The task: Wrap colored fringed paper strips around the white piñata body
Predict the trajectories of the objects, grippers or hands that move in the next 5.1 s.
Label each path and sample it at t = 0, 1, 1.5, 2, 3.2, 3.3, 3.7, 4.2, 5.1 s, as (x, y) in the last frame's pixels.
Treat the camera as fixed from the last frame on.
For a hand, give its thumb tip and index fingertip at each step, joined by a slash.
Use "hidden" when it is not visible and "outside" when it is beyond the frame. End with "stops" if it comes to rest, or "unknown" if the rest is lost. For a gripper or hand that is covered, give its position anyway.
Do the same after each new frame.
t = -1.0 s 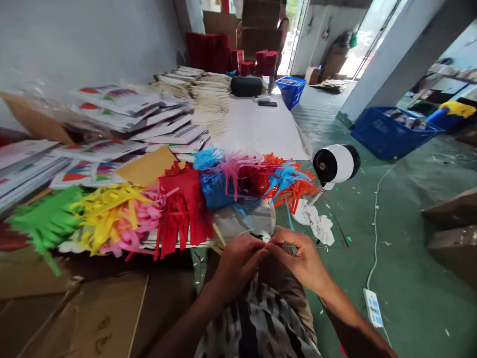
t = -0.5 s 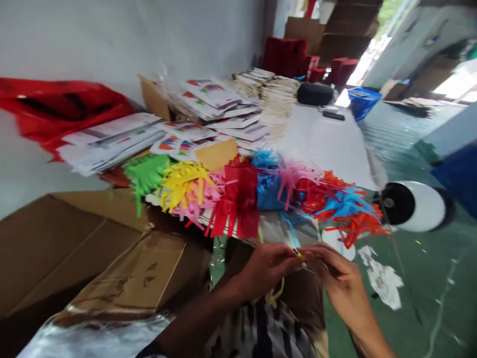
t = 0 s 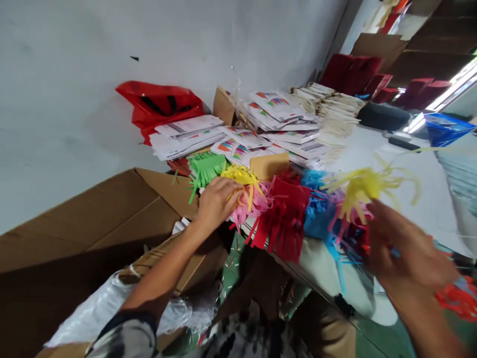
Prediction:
yellow fringed paper tassel: (363, 186) (327, 200) stops
yellow fringed paper sheet: (241, 177) (241, 177) (241, 177) (238, 182) (230, 179) (229, 179) (230, 177) (226, 169) (286, 327)
left hand: (245, 195)/(247, 190) (241, 179)/(236, 180) (234, 177)/(231, 177) (223, 179)/(226, 182) (222, 177)/(223, 178) (222, 176)/(224, 176) (219, 176)/(218, 172) (217, 166)/(212, 160) (318, 336)/(292, 310)
right hand: (356, 228)/(359, 208) (343, 269)/(333, 251) outside (335, 245)/(342, 241) (234, 175)/(230, 176) (234, 174)/(229, 174) (233, 164)/(229, 163) (223, 147)/(216, 145) (343, 347)/(317, 309)

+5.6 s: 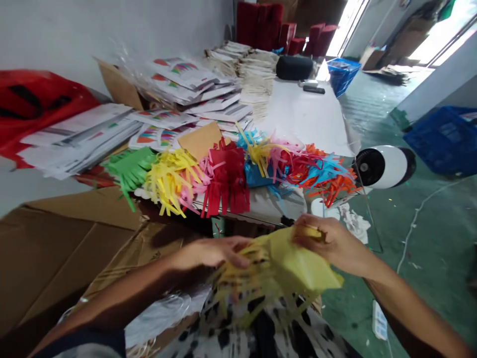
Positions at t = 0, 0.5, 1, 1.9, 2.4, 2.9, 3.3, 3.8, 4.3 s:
yellow fringed paper sheet: (283, 266) (281, 215) (276, 212) (275, 210) (284, 212) (280, 209) stops
left hand: (248, 271)/(266, 264) (272, 231)/(279, 199) (266, 225)/(274, 218) (260, 205)/(256, 207) (272, 218)/(284, 217) (258, 219)/(272, 220) (264, 226)/(277, 222) (264, 212)/(264, 214) (262, 206)/(258, 207)
right hand: (292, 239)/(298, 241) (284, 203)/(288, 201) (287, 232)/(281, 221) (288, 206)/(294, 213) (295, 206)/(300, 207) (288, 230)/(281, 219) (287, 227)/(282, 221) (294, 214)/(295, 219) (291, 209)/(297, 214)

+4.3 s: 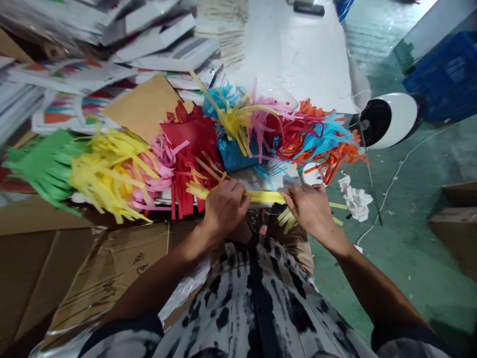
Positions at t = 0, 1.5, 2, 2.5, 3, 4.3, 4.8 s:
yellow fringed paper sheet: (266, 197) (272, 199) (269, 195) (266, 194) (263, 195) (271, 193) (271, 206)
left hand: (248, 193)/(243, 196) (266, 204)/(263, 203) (260, 198)/(255, 199) (252, 192)/(245, 190) (232, 195)/(242, 196) (255, 188)/(261, 188) (259, 218)/(268, 211)
right hand: (283, 193)/(290, 196) (282, 202)/(279, 200) (281, 199)/(279, 199) (284, 193)/(287, 195) (292, 203)/(282, 197) (283, 190)/(284, 191) (284, 212)/(277, 207)

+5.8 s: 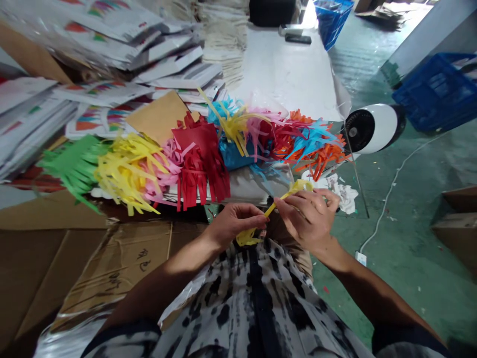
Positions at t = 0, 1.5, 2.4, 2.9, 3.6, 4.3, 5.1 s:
yellow fringed paper sheet: (270, 210) (235, 200) (222, 192) (242, 197) (252, 206) (248, 209) (238, 153)
left hand: (271, 219)/(266, 224) (235, 183)/(237, 190) (221, 183)/(221, 194) (245, 196)/(244, 203) (260, 209)/(258, 215) (266, 200)/(261, 187) (87, 176)/(109, 180)
right hand: (281, 207)/(272, 205) (260, 98)/(258, 106) (267, 92)/(265, 95) (253, 181)/(255, 183) (263, 194)/(266, 199) (269, 189)/(270, 195) unknown

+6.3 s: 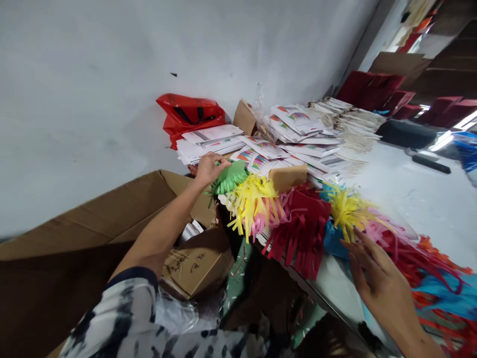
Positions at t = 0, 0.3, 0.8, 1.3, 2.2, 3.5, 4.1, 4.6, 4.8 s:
green fringed paper sheet: (231, 175) (228, 168) (256, 136) (450, 254) outside (429, 310) (435, 305) (472, 317) outside
left hand: (229, 163)/(227, 167) (226, 153)/(225, 156) (260, 99)/(255, 104) outside outside (456, 284)/(463, 288) (430, 294)/(431, 279) (438, 291)/(447, 293) (450, 283)/(463, 274)
right hand: (352, 259)/(342, 243) (353, 267)/(342, 252) (365, 276)/(358, 260) (408, 292)/outside (457, 310)/outside outside outside outside outside

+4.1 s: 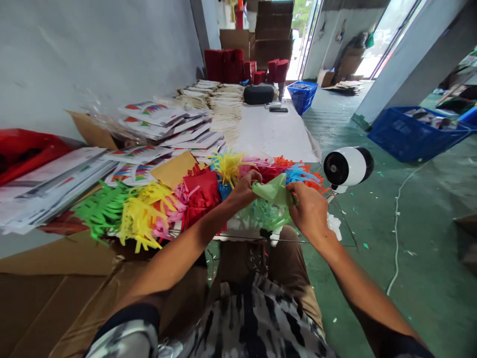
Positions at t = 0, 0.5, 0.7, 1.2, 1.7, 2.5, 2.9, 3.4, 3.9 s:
green fringed paper sheet: (272, 195) (284, 189) (292, 182) (260, 229) (265, 230) (262, 224) (261, 224) (272, 226) (269, 225)
left hand: (265, 191)/(262, 184) (269, 187)/(273, 185) (266, 180)/(269, 171) (220, 233)/(235, 203) (255, 248)/(264, 229) (248, 220)/(245, 223) (248, 218)/(244, 220) (268, 246)/(272, 231) (260, 244)/(267, 233)
right hand: (295, 202)/(286, 191) (310, 195)/(298, 185) (316, 184)/(308, 175) (276, 233)/(268, 231) (277, 243)/(266, 231) (272, 223)/(276, 227) (272, 224)/(278, 227) (290, 222)/(291, 222) (271, 246)/(270, 225)

